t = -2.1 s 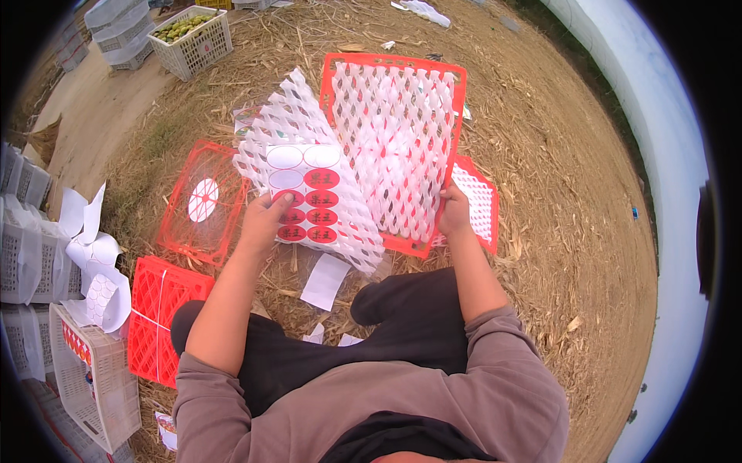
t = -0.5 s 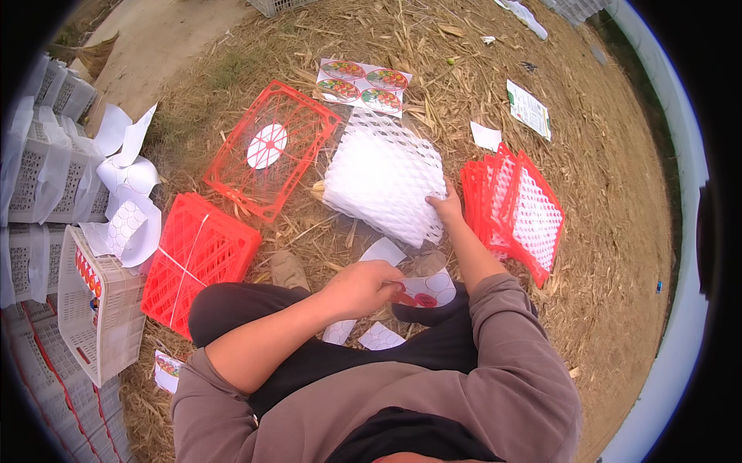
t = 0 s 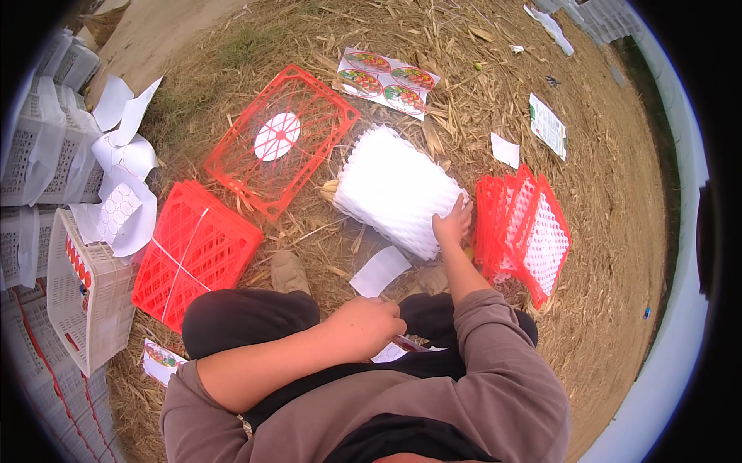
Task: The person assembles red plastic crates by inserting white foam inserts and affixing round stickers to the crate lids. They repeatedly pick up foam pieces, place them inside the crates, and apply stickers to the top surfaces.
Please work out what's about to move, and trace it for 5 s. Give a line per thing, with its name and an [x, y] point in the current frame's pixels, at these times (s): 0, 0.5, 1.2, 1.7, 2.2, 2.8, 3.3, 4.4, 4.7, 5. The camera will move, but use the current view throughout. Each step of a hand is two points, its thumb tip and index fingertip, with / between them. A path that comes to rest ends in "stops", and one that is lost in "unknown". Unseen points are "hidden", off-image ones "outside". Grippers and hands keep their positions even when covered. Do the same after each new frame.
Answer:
red crate lid with oval fruit label: [278, 137] [275, 137] outside [486, 65] [419, 179] [457, 122] [407, 156] [466, 136] [416, 183] [415, 189]
sheet of round red stickers: [412, 344] [335, 326] [405, 286] [385, 301] [355, 326] [388, 270] [374, 286] [333, 311] [331, 316] [329, 321]
left hand: [388, 338]/[392, 334] [377, 355]/[375, 352] [392, 284]/[401, 265] [396, 272]/[421, 249] [377, 312]/[392, 302] [409, 237]/[401, 205] [391, 246]/[386, 247] [358, 291]/[365, 262] [361, 297]/[368, 270] [359, 298]/[368, 272]
right hand: [436, 218]/[462, 192] [300, 198]/[284, 188] [467, 55]/[463, 38] [533, 176]/[517, 160] [436, 226]/[426, 222] [469, 212]/[456, 204] [463, 208]/[451, 202] [482, 208]/[470, 198] [436, 228]/[426, 222] [428, 235]/[419, 228]

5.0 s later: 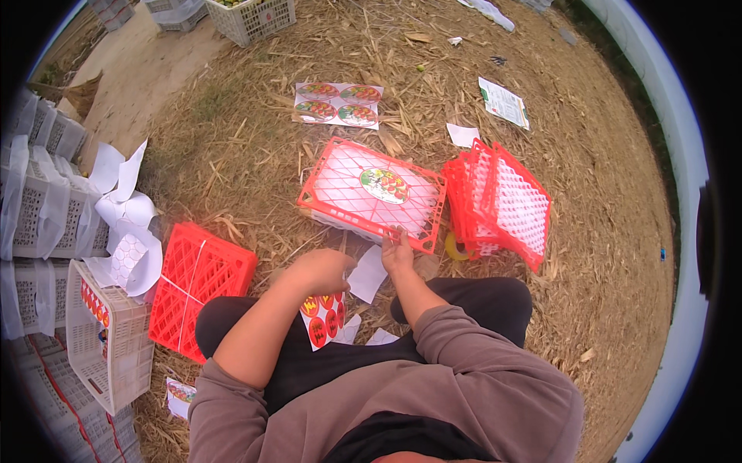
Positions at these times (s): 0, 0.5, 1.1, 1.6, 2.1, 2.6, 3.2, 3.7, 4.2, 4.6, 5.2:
sheet of round red stickers: [323, 315] [326, 316] [321, 318] [324, 320] [314, 333] [324, 317] [372, 259] [405, 226] [390, 214] [381, 235] [401, 260]
round red sticker: hidden hidden hidden hidden hidden hidden hidden [427, 203] [409, 200] [413, 209] [420, 221]
left hand: [345, 288]/[350, 265] [347, 289]/[354, 266] [344, 292]/[350, 270] [346, 292]/[353, 271] [336, 307]/[344, 282] [348, 294]/[355, 273] [380, 234]/[382, 204] [406, 231]/[391, 205] [391, 230]/[390, 221] [387, 251]/[390, 236] [393, 275]/[397, 259]
right hand: [407, 229]/[398, 225] [410, 225]/[401, 221] [394, 239]/[377, 242] [362, 233]/[363, 240] [357, 207]/[370, 185] [354, 210]/[363, 189] [385, 226]/[374, 222] [425, 206]/[428, 173] [408, 225]/[410, 195] [399, 247]/[390, 235] [424, 213]/[413, 215]

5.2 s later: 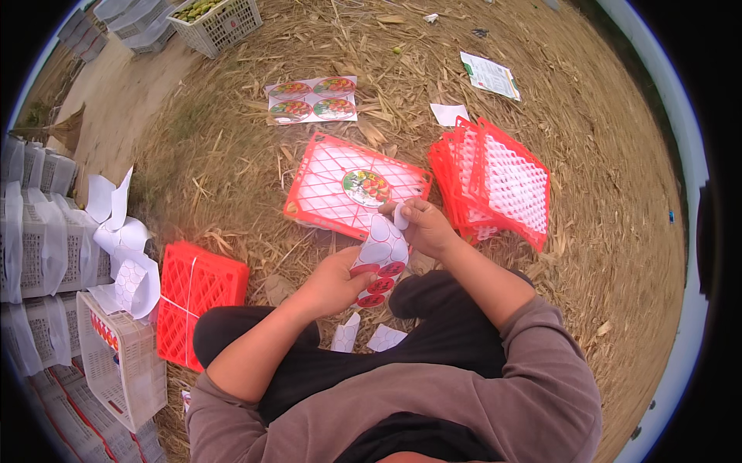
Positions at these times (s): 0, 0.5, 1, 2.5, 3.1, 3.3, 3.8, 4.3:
sheet of round red stickers: [381, 259] [390, 292] [370, 279] [379, 229] [362, 252] [364, 258] [375, 272] [364, 282]
round red sticker: [400, 215] [344, 176] hidden [323, 177] stops
round red sticker: hidden hidden hidden [365, 225] [366, 248] [366, 250] [407, 205] [405, 200]
left hand: [373, 277]/[378, 259] [375, 311]/[378, 296] [355, 306]/[356, 292] [361, 255]/[362, 249] [360, 260]/[361, 254] [357, 263]/[361, 256] [355, 284]/[362, 273] [349, 296]/[358, 283]
right hand: [403, 207]/[392, 209] [341, 180]/[344, 177] [324, 191]/[325, 185] [394, 210]/[393, 188] [372, 256]/[365, 244] [370, 249]/[362, 244] [408, 208]/[411, 209] [403, 210]/[401, 203]

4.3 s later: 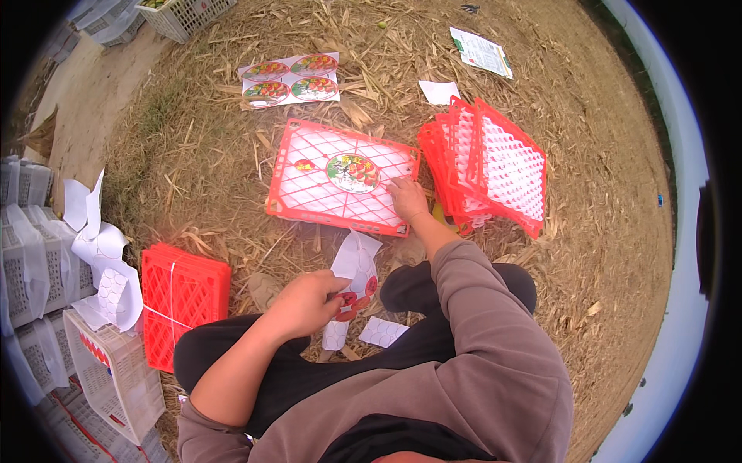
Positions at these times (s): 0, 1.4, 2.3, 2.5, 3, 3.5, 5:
red crate lid with oval fruit label: [349, 174] [349, 174] [349, 159] [325, 113] [330, 150] [353, 130] [520, 167]
sheet of round red stickers: [355, 285] [358, 282] [367, 274] [373, 288] [352, 277] [348, 272] [346, 289]
white foam net sheet: [345, 177] [345, 177] [345, 166] [325, 127] [327, 164] [350, 149] [520, 166]
white foam net sheet: hidden hidden hidden [304, 217] [304, 217] [304, 217] [343, 196]
round red sticker: [393, 184] hidden [401, 166] hidden hidden hidden hidden
left hand: [339, 301]/[348, 286] [341, 303]/[351, 285] [353, 304]/[362, 294] [354, 303]/[363, 293] [342, 298]/[349, 282] [327, 299]/[336, 289] [320, 319]/[330, 312]
right hand: [392, 195]/[389, 187] [374, 204]/[386, 176] [378, 202]/[354, 180] [397, 152]/[372, 125] [388, 196]/[373, 178] [398, 175]/[392, 167] [368, 173]/[363, 164]

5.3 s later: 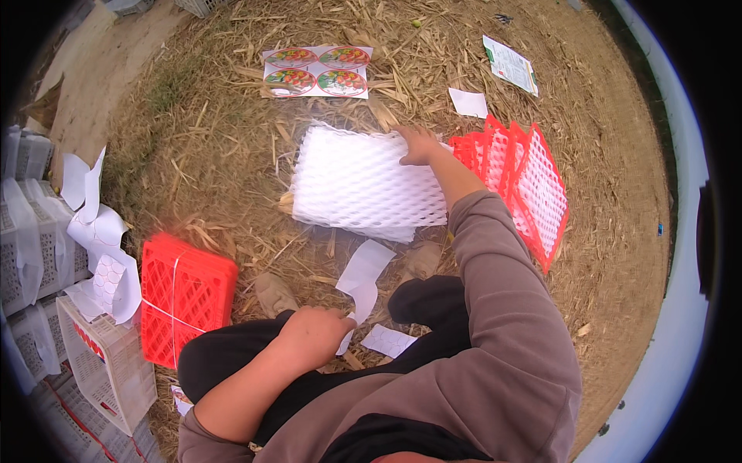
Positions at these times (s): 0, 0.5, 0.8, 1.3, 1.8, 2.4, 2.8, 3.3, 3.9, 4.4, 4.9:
sheet of round red stickers: [362, 306] [367, 304] [367, 305] [369, 296] [361, 303] [353, 321] [336, 313] [331, 298] [355, 298] [353, 282] [371, 256]
yellow tape roll: [459, 235] [459, 235] [459, 235] [459, 235] [459, 235] [459, 235] [459, 235] [443, 241] [409, 215] [358, 157] [358, 157]
left hand: [336, 334]/[349, 325] [336, 334]/[351, 326] [339, 334]/[349, 326] [343, 326]/[349, 320] [342, 331]/[347, 326] [340, 337]/[344, 324] [320, 320]/[327, 307] [323, 305]/[322, 295] [343, 323]/[341, 312] [335, 316]/[340, 306] [366, 273]/[372, 256]
right hand: [404, 157]/[398, 129] [395, 171]/[383, 157] [379, 170]/[375, 141] [392, 176]/[388, 158] [376, 163]/[376, 164] [465, 272]/[455, 255] [447, 261]/[450, 236] [435, 250]/[439, 238] [412, 230]/[411, 216] [409, 212]/[401, 198] [452, 253]/[451, 247]

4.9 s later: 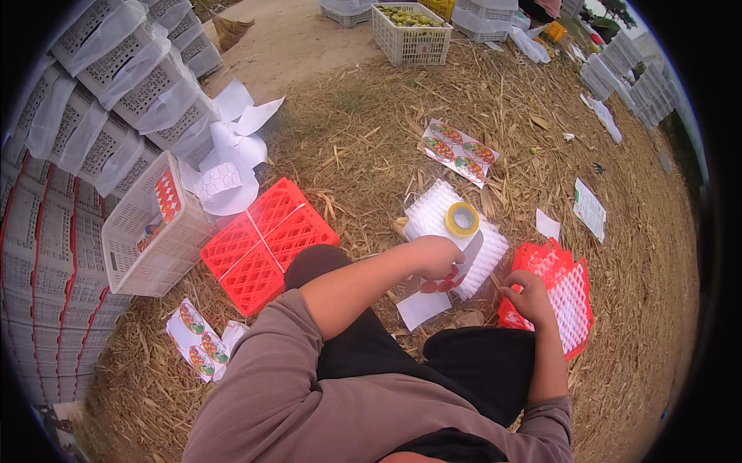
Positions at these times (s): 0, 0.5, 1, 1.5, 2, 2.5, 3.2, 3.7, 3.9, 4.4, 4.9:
sheet of round red stickers: [454, 266] [287, 187] [236, 217] [238, 229] [238, 229] [238, 229] [238, 229] [238, 229] [238, 229] hidden hidden
left hand: [449, 273]/[455, 267] [280, 206]/[281, 199] [227, 223]/[227, 220] [339, 230]/[345, 218] [466, 295]/[478, 292] [464, 276]/[471, 274] [470, 294]/[468, 289] [453, 295]/[455, 292] [453, 279]/[449, 279] [438, 280]/[431, 282] [521, 258]/[508, 233]
right hand: [504, 290]/[505, 286] [512, 295]/[511, 293] [510, 292]/[509, 296] [472, 278]/[456, 301] [478, 297]/[458, 320] [476, 280]/[462, 304] [474, 286]/[458, 306] [457, 292]/[445, 311] [449, 279]/[437, 299] [533, 361]/[522, 355] [544, 334]/[546, 338]

